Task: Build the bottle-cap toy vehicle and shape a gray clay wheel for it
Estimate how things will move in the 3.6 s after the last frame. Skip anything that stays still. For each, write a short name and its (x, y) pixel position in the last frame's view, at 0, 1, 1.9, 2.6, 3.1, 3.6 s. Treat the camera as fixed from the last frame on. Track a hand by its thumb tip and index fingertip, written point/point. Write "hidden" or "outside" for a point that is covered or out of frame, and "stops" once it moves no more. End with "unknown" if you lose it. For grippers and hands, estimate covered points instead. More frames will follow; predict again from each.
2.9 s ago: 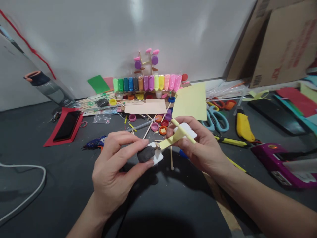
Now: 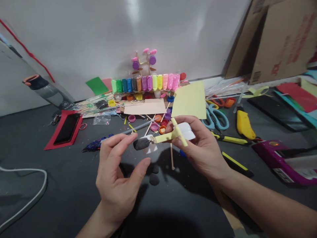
toy vehicle with white bottle-cap wheels and yellow handlebar: (163, 138) (158, 142) (121, 135) (124, 136) (127, 137) (130, 138)
left hand: (144, 154)/(137, 133) (140, 149)/(135, 137) (132, 137)/(122, 128) (134, 138)/(123, 129) unknown
right hand: (171, 138)/(172, 121) (162, 143)/(166, 130) (202, 112)/(200, 116) (174, 146)/(172, 137) (178, 135)/(178, 127) (172, 131)/(172, 124)

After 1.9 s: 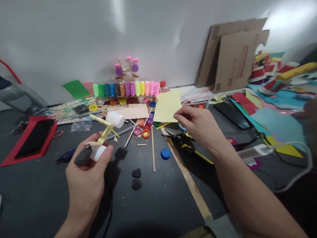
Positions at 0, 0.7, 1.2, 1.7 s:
toy vehicle with white bottle-cap wheels and yellow handlebar: (101, 141) (104, 142) (107, 143) (110, 143)
right hand: (176, 116)/(175, 120) (155, 148)/(154, 139) (159, 137)/(159, 130) (154, 134)/(153, 127)

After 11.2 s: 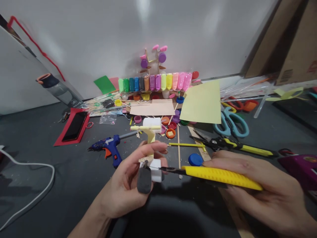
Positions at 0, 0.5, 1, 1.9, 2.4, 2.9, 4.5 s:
toy vehicle with white bottle-cap wheels and yellow handlebar: (150, 151) (153, 153) (153, 154) (151, 149) (150, 149) (124, 134) (127, 134)
yellow utility knife: hidden (213, 175) (210, 175) (205, 175) (213, 169) (195, 180) (197, 174)
left hand: (163, 191)/(161, 145) (156, 182)/(167, 151) (156, 179)/(168, 147) (149, 173)/(165, 160) (155, 170)/(163, 145) (142, 147)/(137, 130) (150, 146)/(141, 129)

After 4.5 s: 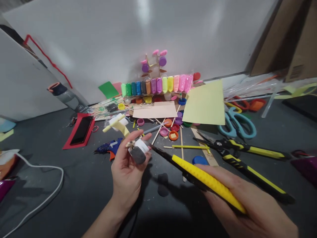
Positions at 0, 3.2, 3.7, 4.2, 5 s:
toy vehicle with white bottle-cap wheels and yellow handlebar: (129, 138) (152, 149) (153, 149) (154, 145) (157, 144)
left hand: (151, 149)/(142, 133) (160, 172)/(161, 142) (160, 169)/(159, 140) (163, 162)/(160, 141) (164, 167)/(166, 145)

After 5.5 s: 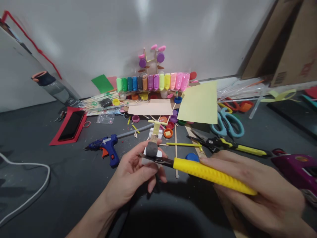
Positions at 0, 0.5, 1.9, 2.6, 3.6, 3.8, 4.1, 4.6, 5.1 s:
toy vehicle with white bottle-cap wheels and yellow handlebar: (154, 140) (156, 140) (130, 142) (119, 140) (126, 144) (130, 145) (134, 147) (138, 149) (138, 149)
yellow utility knife: (203, 172) (200, 173) (188, 143) (184, 145) stops
gray clay disc: hidden hidden (147, 196) (145, 189) hidden hidden hidden hidden hidden
left hand: (161, 164)/(163, 141) (162, 164)/(165, 143) (136, 169)/(146, 142) (118, 139)/(132, 136) (131, 152)/(140, 141) (135, 154)/(143, 144) (140, 158)/(153, 146) (150, 164)/(164, 144) (149, 164)/(161, 144)
right hand: (217, 174)/(199, 164) (216, 175)/(196, 160) (197, 148)/(184, 134) (156, 180)/(158, 179) (170, 182)/(172, 183) (173, 175)/(170, 162) (170, 165)/(171, 157) (163, 159)/(159, 158) (157, 179)/(155, 153)

